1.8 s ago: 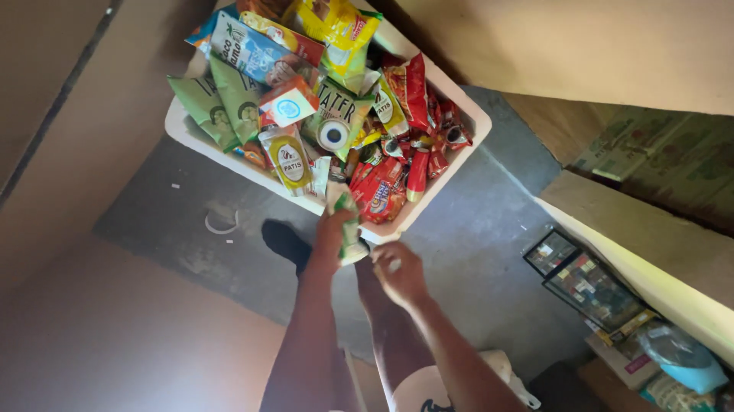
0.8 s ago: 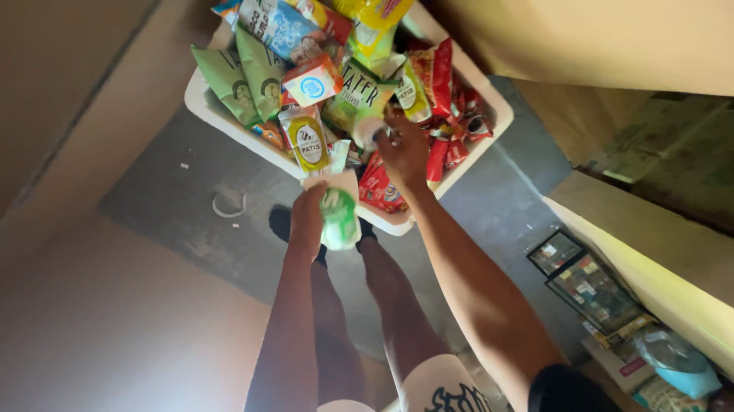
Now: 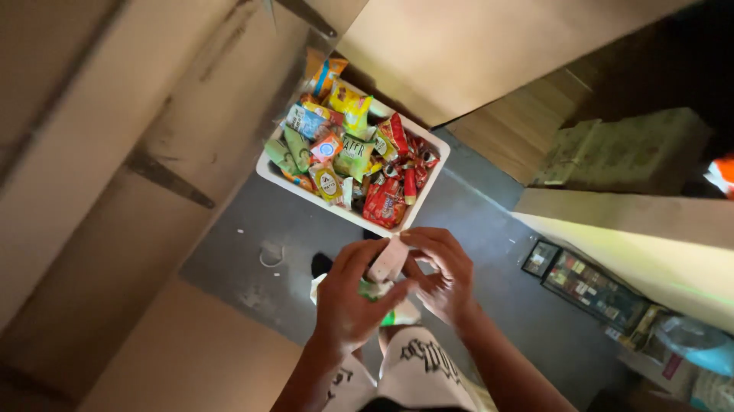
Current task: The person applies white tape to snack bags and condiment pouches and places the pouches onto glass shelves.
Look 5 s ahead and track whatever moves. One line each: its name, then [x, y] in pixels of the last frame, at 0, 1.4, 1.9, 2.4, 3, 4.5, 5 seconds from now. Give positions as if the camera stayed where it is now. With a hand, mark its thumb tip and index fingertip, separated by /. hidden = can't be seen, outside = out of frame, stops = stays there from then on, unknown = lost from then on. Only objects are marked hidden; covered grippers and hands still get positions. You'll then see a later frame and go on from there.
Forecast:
white and green Silver Swan vinegar pouch: [384, 307] outside outside outside outside outside outside
roll of white tape: [388, 260] outside outside outside outside outside outside
left hand: [404, 282]/[386, 244] outside outside outside outside outside outside
right hand: [402, 255]/[406, 236] outside/[475, 390] outside/[475, 398] outside outside outside outside

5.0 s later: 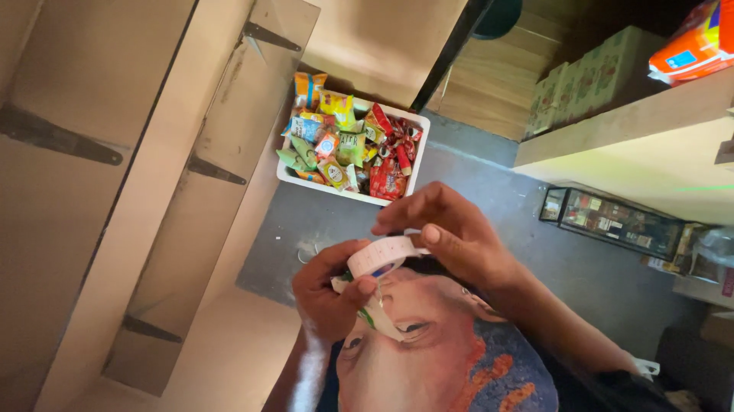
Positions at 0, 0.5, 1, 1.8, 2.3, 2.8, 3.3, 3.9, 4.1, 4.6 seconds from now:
white and green Silver Swan vinegar pouch: [367, 311] [358, 304] [370, 334] [374, 300] [370, 298] [373, 304] [336, 274] stops
roll of white tape: [381, 257] [393, 273] [403, 270] [401, 259] [402, 259] [402, 267] stops
left hand: [370, 280]/[360, 246] [384, 309]/[369, 264] [393, 290]/[396, 253] [399, 286]/[381, 263] [408, 295]/[388, 273] [412, 295]/[394, 255] [418, 302]/[397, 253] [420, 300]/[403, 249] stops
right hand: [428, 231]/[408, 217] [422, 260]/[392, 254] [408, 247]/[397, 243] [428, 219]/[422, 204] [414, 243]/[412, 235] [413, 239]/[410, 241] [416, 305]/[410, 272] [419, 294]/[415, 270] [423, 295]/[421, 282] [423, 294]/[418, 284]

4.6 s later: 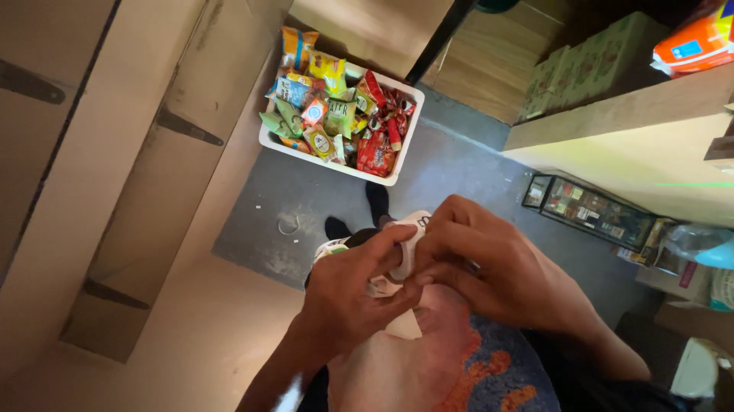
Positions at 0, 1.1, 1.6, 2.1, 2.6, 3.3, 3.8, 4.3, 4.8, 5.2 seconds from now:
white and green Silver Swan vinegar pouch: [337, 252] [390, 312] [394, 315] [393, 317] [389, 322] [376, 323] [363, 238] [355, 200] [380, 190] [379, 198]
roll of white tape: [401, 252] [405, 246] [409, 244] [408, 248] [407, 256] [401, 250] [365, 197] [372, 178] [368, 167] [369, 163]
left hand: [425, 280]/[410, 227] [421, 275]/[406, 216] [423, 275]/[408, 215] [420, 281]/[405, 219] [418, 281]/[411, 221] [406, 285]/[401, 222] [379, 201]/[364, 180] [379, 176]/[367, 166] [383, 168]/[370, 163] [357, 169]/[368, 181]
right hand: [426, 277]/[423, 266] [421, 268]/[420, 238] [419, 268]/[422, 237] [418, 271]/[430, 244] [437, 263]/[426, 238] [436, 247]/[433, 231] [412, 190]/[410, 192] [402, 181]/[400, 183] [413, 195]/[412, 197] [402, 175]/[401, 175]

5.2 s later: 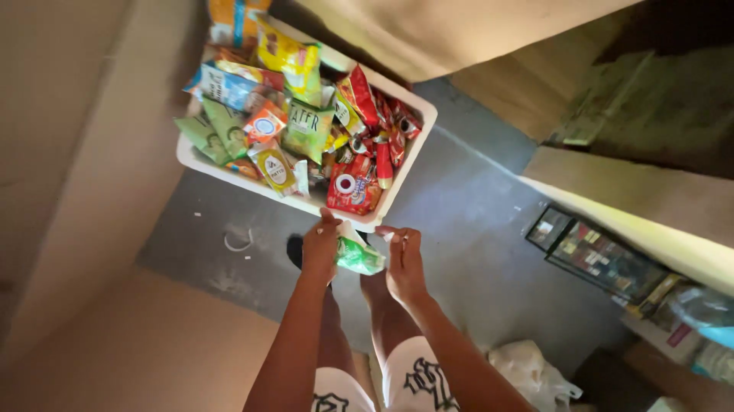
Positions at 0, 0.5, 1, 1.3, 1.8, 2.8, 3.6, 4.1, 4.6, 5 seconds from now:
white and green Silver Swan vinegar pouch: [356, 253] [338, 313] outside outside hidden hidden hidden hidden hidden hidden
left hand: [327, 210]/[342, 222] [303, 294]/[318, 274] outside outside unknown
right hand: [393, 238]/[391, 234] [393, 282]/[388, 276] outside outside unknown

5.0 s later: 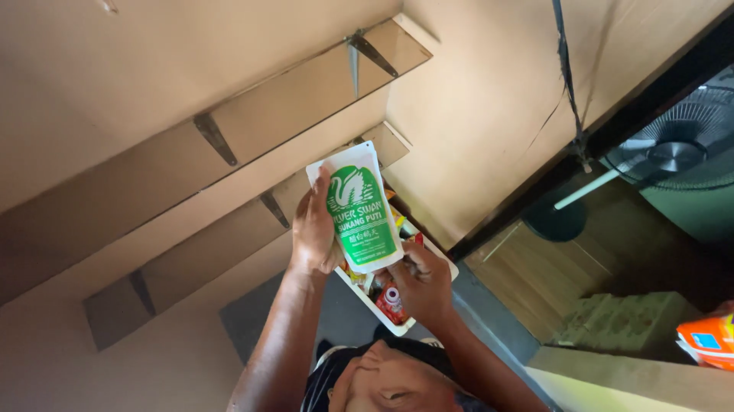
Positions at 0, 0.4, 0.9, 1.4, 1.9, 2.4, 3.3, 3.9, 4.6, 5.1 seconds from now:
white and green Silver Swan vinegar pouch: [357, 208] [357, 207] [363, 203] [335, 196] [182, 210] outside hidden hidden hidden hidden
left hand: [318, 173]/[347, 172] [314, 176]/[343, 168] [319, 166]/[346, 175] [267, 243]/[293, 215] [119, 277]/[156, 245] outside unknown
right hand: [387, 257]/[381, 250] [396, 261]/[396, 236] [383, 247]/[368, 237] [357, 233]/[349, 220] [228, 251]/[214, 211] outside outside unknown

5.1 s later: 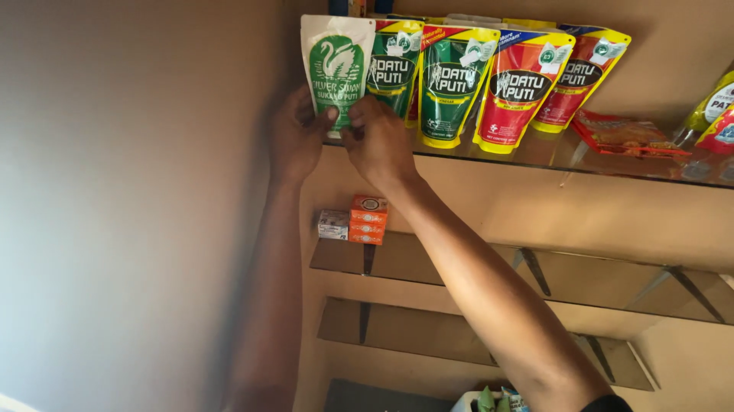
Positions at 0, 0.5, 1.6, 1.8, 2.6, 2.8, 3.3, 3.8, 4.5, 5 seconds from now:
left hand: [335, 110]/[326, 81] [344, 114]/[333, 81] outside/[384, 408] outside outside outside outside outside outside outside
right hand: [346, 131]/[355, 114] [352, 128]/[362, 118] outside outside outside outside outside outside outside outside

